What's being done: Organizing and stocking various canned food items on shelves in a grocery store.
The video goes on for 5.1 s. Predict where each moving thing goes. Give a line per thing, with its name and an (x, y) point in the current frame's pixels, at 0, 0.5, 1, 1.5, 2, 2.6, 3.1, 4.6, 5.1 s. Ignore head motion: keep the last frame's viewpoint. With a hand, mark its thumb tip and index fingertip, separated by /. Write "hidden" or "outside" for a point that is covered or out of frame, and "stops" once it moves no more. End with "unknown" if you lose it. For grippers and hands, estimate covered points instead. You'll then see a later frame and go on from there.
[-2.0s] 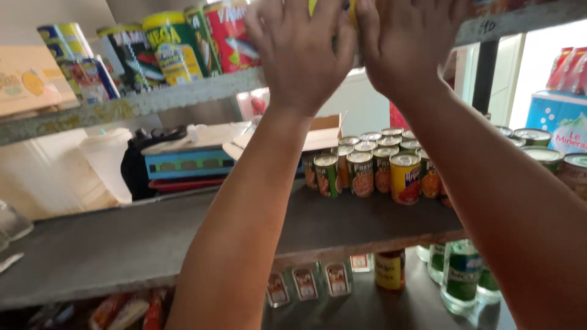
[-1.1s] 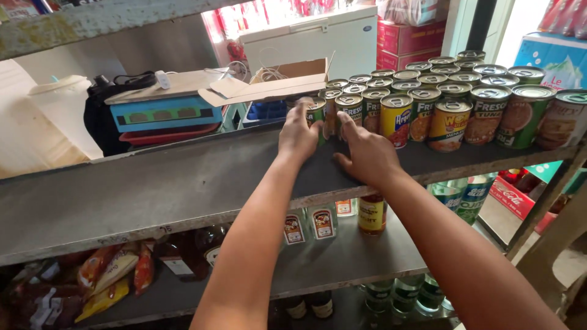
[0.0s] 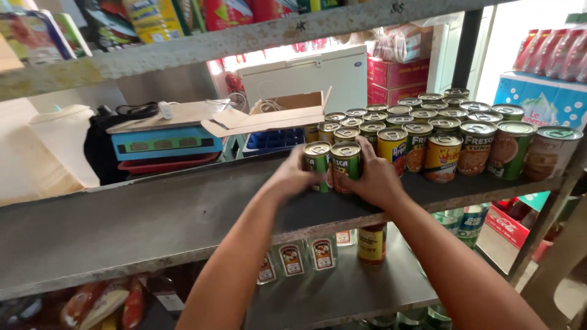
green Fresca tuna can: (318, 167) (306, 174) outside outside outside outside stops
green Fresca tuna can: (346, 167) (342, 173) outside outside outside outside stops
small yellow-orange can: (336, 150) (336, 150) (336, 150) (336, 150) (336, 150) (336, 150) (336, 150) (317, 180) (356, 48)
green Fresca tuna can: (371, 134) (371, 134) (371, 134) (371, 134) (371, 134) (371, 134) (371, 134) (348, 178) (461, 41)
left hand: (324, 174)/(310, 147) (322, 191)/(298, 164) (380, 1)/outside outside outside outside (326, 123)/(335, 97) (328, 190)/(315, 165) (372, 86)/(322, 15)
right hand: (339, 176)/(358, 135) (336, 187)/(342, 152) (387, 3)/outside outside outside (351, 39)/outside (351, 150)/(359, 114) (341, 190)/(352, 142) (377, 109)/outside

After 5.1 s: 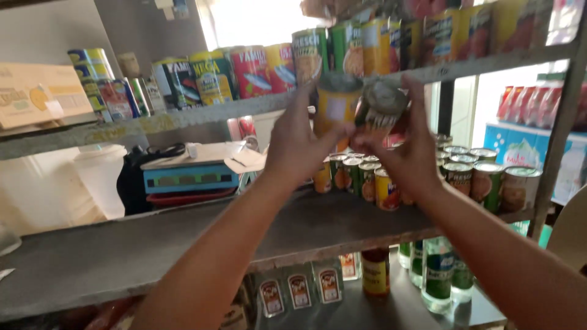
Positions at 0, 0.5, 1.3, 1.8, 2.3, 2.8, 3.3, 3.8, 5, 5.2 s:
small yellow-orange can: (337, 108) (326, 41) (317, 60) (310, 83) (308, 78) (306, 74) stops
green Fresca tuna can: (381, 110) (360, 43) (341, 66) (335, 78) (343, 76) (352, 74) stops
small yellow-orange can: (322, 177) (322, 177) (322, 177) (322, 177) (322, 177) (322, 177) (333, 172) (335, 182) (340, 213) (340, 220)
left hand: (351, 130)/(318, 86) (340, 44)/outside (311, 53)/(313, 28) (292, 67)/(294, 61) (296, 84)/(300, 73) (295, 124)/(298, 99) (328, 182)/(326, 166) (332, 171)/(323, 165) (345, 220)/(327, 194) (340, 222)/(326, 204)
right hand: (357, 145)/(405, 77) (345, 46)/outside (337, 59)/(348, 39) (335, 72)/(348, 74) (320, 101)/(311, 73) (329, 150)/(329, 118) (343, 203)/(347, 203) (343, 180)/(347, 175) (371, 199)/(385, 166) (374, 202)/(402, 165)

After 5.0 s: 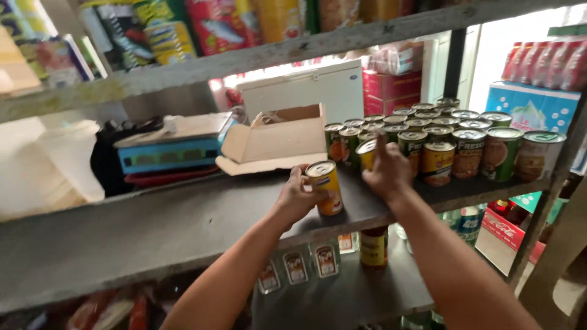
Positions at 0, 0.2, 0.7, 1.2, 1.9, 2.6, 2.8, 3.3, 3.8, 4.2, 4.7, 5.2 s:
small yellow-orange can: (325, 188) (324, 195) (312, 143) outside outside (293, 4) (287, 12) stops
yellow and red Argentina can: (371, 158) (378, 169) (360, 124) outside outside outside stops
green Fresca tuna can: (349, 147) (349, 147) (349, 147) (349, 147) (349, 147) (349, 147) (349, 147) (349, 147) (346, 148) (344, 171) (343, 185) (319, 201)
green Fresca tuna can: (360, 151) (360, 151) (360, 151) (360, 151) (360, 151) (360, 151) (360, 151) (360, 151) (367, 145) (366, 163) (364, 170) (339, 188)
yellow Wow Ulam can: (437, 163) (437, 163) (437, 163) (437, 163) (437, 163) (437, 163) (437, 163) (437, 163) (437, 163) (437, 163) (450, 158) (374, 156)
left hand: (330, 195)/(311, 167) (325, 198)/(310, 178) (319, 155)/(296, 127) outside outside (305, 38)/(312, 5) (301, 101)/(321, 69) (344, 159)/(342, 127) (348, 154)/(340, 135) (370, 170)/(369, 135) (382, 176)/(354, 145) (358, 196)/(336, 160)
right hand: (358, 170)/(374, 134) (362, 174)/(392, 132) (339, 129)/(369, 79) outside outside (340, 65)/(366, 12) (352, 133)/(368, 95) (363, 160)/(361, 130) (361, 158)/(376, 137) (378, 141)/(391, 130) (414, 158)/(431, 132) (369, 162)/(372, 140)

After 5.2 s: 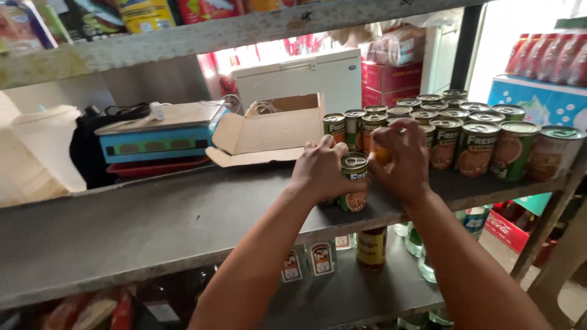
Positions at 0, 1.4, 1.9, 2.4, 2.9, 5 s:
green Fresca tuna can: (327, 194) (199, 205) outside outside outside outside
green Fresca tuna can: (354, 182) (275, 180) outside outside outside hidden
left hand: (365, 189)/(342, 153) (293, 170)/(238, 88) outside outside outside (241, 2)/outside
right hand: (376, 155)/(381, 133) (315, 185)/(314, 92) outside outside outside unknown

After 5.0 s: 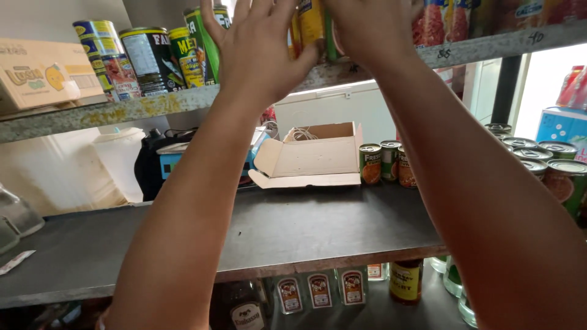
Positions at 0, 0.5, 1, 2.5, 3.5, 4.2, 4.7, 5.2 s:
yellow and red Argentina can: (429, 22) (429, 22) (429, 22) (429, 22) outside outside outside outside
green Fresca tuna can: (209, 44) (192, 26) hidden (200, 113) stops
green Fresca tuna can: hidden hidden hidden (278, 90) (288, 97) stops
yellow can with blue logo: hidden hidden hidden (451, 3) (451, 3) outside outside outside
left hand: (314, 45)/outside (262, 40)/outside (288, 29)/outside (283, 2)/outside outside outside outside outside

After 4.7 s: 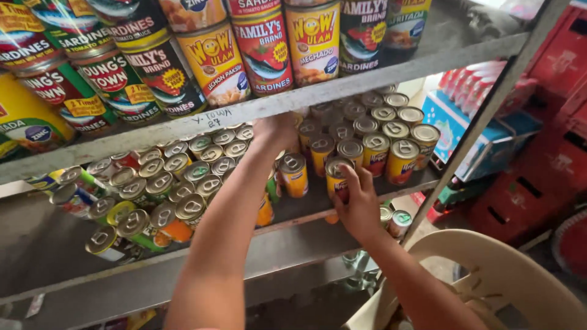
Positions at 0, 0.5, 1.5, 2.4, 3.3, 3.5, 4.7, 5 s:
small yellow-orange can: (215, 221) (215, 221) (215, 221) (215, 221) (215, 221) (210, 223) (266, 225) (316, 196)
small yellow-orange can: (264, 211) (264, 211) (264, 211) (264, 211) (264, 211) (246, 212) (384, 186) (375, 177)
yellow and red Argentina can: (339, 180) (325, 176) (309, 163) (304, 173) stops
yellow can with blue logo: (293, 174) (293, 174) (293, 174) (326, 193) (332, 188) stops
left hand: (296, 137)/(294, 119) (308, 132)/(307, 114) (293, 141)/(286, 118) (311, 208)/(314, 202) (215, 253)/(177, 234) (202, 256)/(173, 239) (262, 247)/(221, 226) (323, 222)/(289, 193)
right hand: (334, 196)/(343, 167) (320, 194)/(328, 166) (308, 177)/(316, 152) (324, 213)/(341, 189) (246, 247)/(256, 210) (223, 248)/(241, 212) (344, 212)/(364, 192) (361, 195)/(387, 168)

